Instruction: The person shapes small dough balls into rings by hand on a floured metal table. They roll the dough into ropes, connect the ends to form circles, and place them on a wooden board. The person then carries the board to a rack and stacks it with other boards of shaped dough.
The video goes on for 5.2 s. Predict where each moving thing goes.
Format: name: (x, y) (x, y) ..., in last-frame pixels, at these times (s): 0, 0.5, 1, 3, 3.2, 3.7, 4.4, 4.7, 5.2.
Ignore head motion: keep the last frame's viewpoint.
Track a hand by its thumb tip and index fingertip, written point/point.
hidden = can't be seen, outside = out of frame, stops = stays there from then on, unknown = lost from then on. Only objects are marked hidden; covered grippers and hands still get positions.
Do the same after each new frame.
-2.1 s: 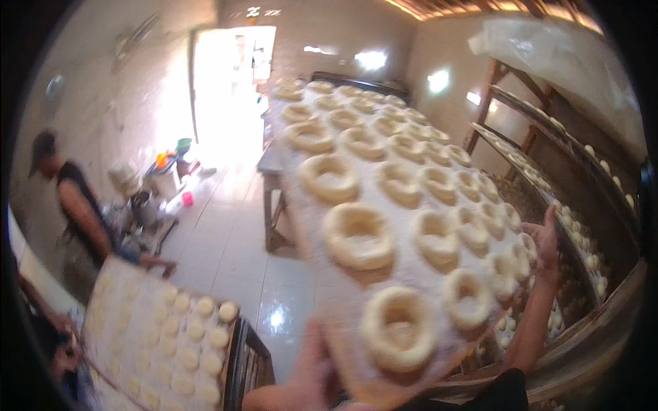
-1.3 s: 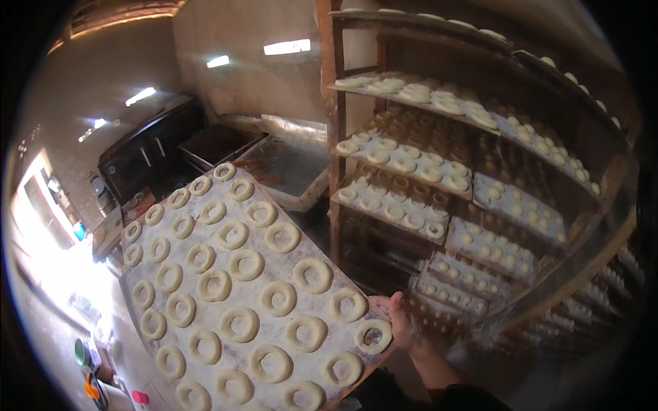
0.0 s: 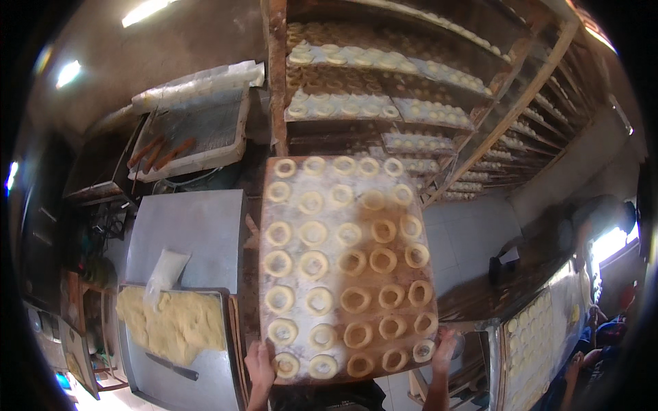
wooden board of dough rings: (347, 262) (365, 183) (345, 157) (342, 141) (338, 146) (353, 133) hidden hidden hidden
dough piece shaped into a ring: hidden hidden hidden hidden hidden hidden hidden (543, 323) (560, 325)
small dough disc: hidden hidden hidden hidden hidden hidden (549, 309) (555, 311) (562, 315)
left hand: (261, 345)/(267, 352) (293, 248)/(297, 257) (276, 216)/(281, 220) (276, 166)/(275, 164) (277, 176)/(275, 174) (382, 207)/(377, 209) (530, 279)/(529, 281) (548, 307)/(551, 305) (560, 316)/(560, 321)
right hand: (448, 331)/(436, 331) (448, 246)/(438, 256) (416, 204)/(407, 209) (399, 152)/(393, 153) (393, 160)/(389, 166) (413, 310)/(410, 317) (542, 313)/(537, 318) (541, 311)/(541, 318) (561, 323)/(559, 329)

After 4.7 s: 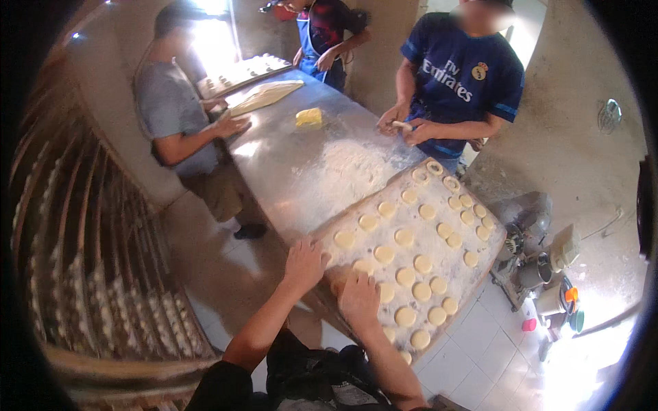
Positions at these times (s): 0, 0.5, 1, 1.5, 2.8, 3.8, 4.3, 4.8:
dough piece shaped into a ring: (362, 269) (348, 201) (327, 194) (316, 208) (341, 253) (326, 252) stops
dough piece shaped into a ring: hidden hidden hidden hidden (367, 271) (367, 271) (367, 271) (363, 244)
small dough disc: (341, 249) (328, 196) (331, 186) stops
small dough disc: hidden hidden (350, 242) (350, 242) (350, 242) (350, 242) (350, 242) (346, 218)
left hand: (328, 254)/(321, 241) (330, 202)/(337, 195) (322, 198)/(324, 198) (313, 210)/(320, 201) (338, 236)/(343, 239) (336, 239)/(341, 220) (325, 258)/(337, 229) (350, 232)/(353, 221)
right hand: (343, 284)/(353, 276) (348, 205)/(355, 204) (325, 200)/(334, 200) (327, 209)/(345, 205) (351, 252)/(365, 238) (343, 259)/(370, 264) (335, 266)/(361, 264) (362, 242)/(373, 244)

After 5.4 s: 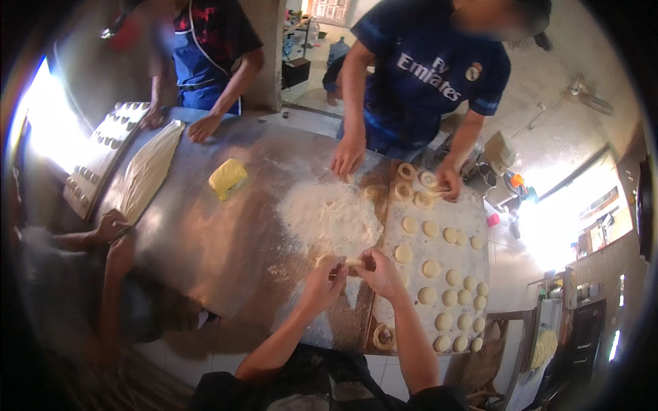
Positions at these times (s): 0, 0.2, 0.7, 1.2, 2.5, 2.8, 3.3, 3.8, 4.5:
dough piece shaped into a ring: (352, 264) (356, 275) (377, 300) (427, 331) (412, 300) (391, 303) stops
dough piece shaped into a ring: (427, 294) (427, 294) (427, 294) (427, 294) (427, 294) (427, 294) (424, 294) (395, 264) (349, 238)
small dough disc: (361, 285) (355, 282) (341, 275) stops
small dough disc: (421, 285) (421, 285) (421, 285) (421, 285) (421, 285) (421, 285) (421, 285) (368, 256) (334, 282)
left hand: (344, 273)/(341, 263) (355, 285)/(355, 274) (375, 300)/(375, 284) (423, 320)/(420, 312) (403, 283)/(393, 269) (382, 300)/(376, 271) (387, 295)/(384, 267) (374, 257)/(363, 245) (345, 245)/(343, 239)
right hand: (354, 268)/(360, 261) (360, 281)/(367, 268) (382, 300)/(387, 281) (460, 313)/(440, 292) (413, 287)/(414, 270) (391, 302)/(405, 280) (411, 301)/(426, 286) (398, 265)/(404, 253) (351, 243)/(357, 233)

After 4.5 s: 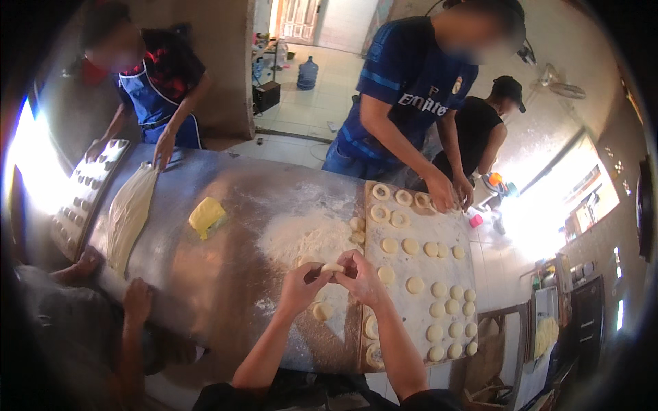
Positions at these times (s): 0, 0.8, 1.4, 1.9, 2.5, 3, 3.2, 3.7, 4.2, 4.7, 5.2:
dough piece shaped into a ring: (332, 268) (365, 321) (406, 329) (436, 325) (415, 324) (408, 322) stops
dough piece shaped into a ring: (414, 285) (414, 285) (414, 285) (414, 285) (414, 285) (414, 285) (414, 285) (411, 284) (339, 266) (331, 262) (325, 291)
small dough disc: (386, 274) (386, 274) (386, 274) (386, 274) (386, 274) (386, 274) (386, 274) (376, 270) (321, 286) (330, 288) (330, 288)
left hand: (329, 275)/(327, 269) (346, 319)/(340, 299) (396, 312)/(396, 309) (425, 306)/(422, 299) (407, 299)/(395, 285) (395, 328)/(395, 297) (396, 331)/(397, 299) (383, 272)/(375, 258) (322, 283)/(321, 274) (325, 267)/(323, 263) (324, 298)/(324, 285)
right hand: (334, 272)/(339, 263) (390, 301)/(373, 286) (403, 325)/(403, 304) (442, 314)/(429, 298) (427, 300)/(432, 286) (409, 326)/(419, 300) (409, 325)/(420, 300) (413, 285)/(421, 274) (340, 265)/(341, 258) (335, 265)/(339, 261) (327, 277)/(338, 259)

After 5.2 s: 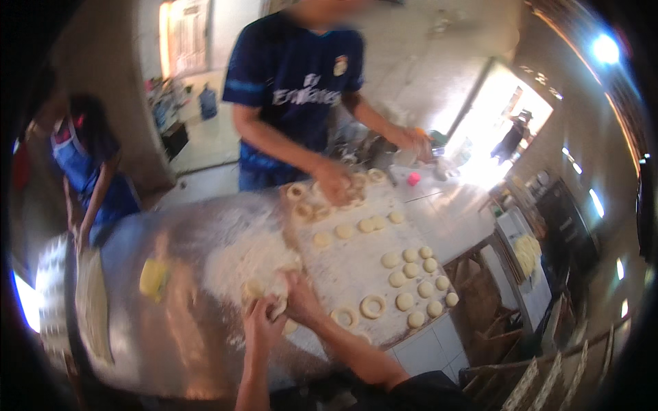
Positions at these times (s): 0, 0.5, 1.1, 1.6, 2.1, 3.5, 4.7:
dough piece shaped into a ring: (278, 306) (300, 312) (356, 289) (369, 273) (341, 275) (333, 287) (333, 287)
left hand: (279, 313)/(274, 302) (288, 315)/(287, 302) (324, 279)/(328, 280) (344, 264)/(343, 259) (326, 259)/(312, 254) (336, 318)/(316, 290) (295, 290)/(292, 282)
right hand: (275, 293)/(277, 273) (315, 296)/(305, 287) (378, 257)/(353, 256) (386, 250)/(360, 246) (336, 252)/(329, 249) (348, 307)/(344, 277) (277, 258)/(278, 249)

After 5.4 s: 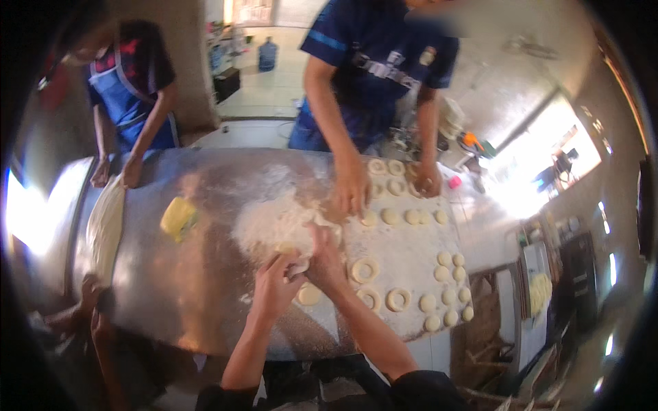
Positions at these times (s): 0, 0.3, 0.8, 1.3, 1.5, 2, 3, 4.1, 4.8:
dough piece shaped into a ring: (298, 267) (297, 285) (361, 317) (429, 331) (436, 331) (418, 335) (402, 328) stops
dough piece shaped into a ring: hidden hidden hidden hidden (455, 325) (443, 326) (424, 326) (301, 260) (296, 291)
left hand: (295, 275)/(294, 261) (295, 281)/(286, 267) (333, 298)/(337, 294) (403, 311)/(402, 306) (413, 311)/(412, 303) (403, 306)/(391, 293) (431, 301)/(429, 291) (297, 266)/(294, 263) (294, 288)/(289, 275)
right hand: (294, 254)/(307, 229) (314, 282)/(304, 268) (380, 303)/(363, 277) (423, 328)/(422, 298) (446, 317)/(427, 302) (426, 309)/(430, 290) (424, 325)/(433, 319) (306, 265)/(308, 256) (319, 290)/(304, 262)

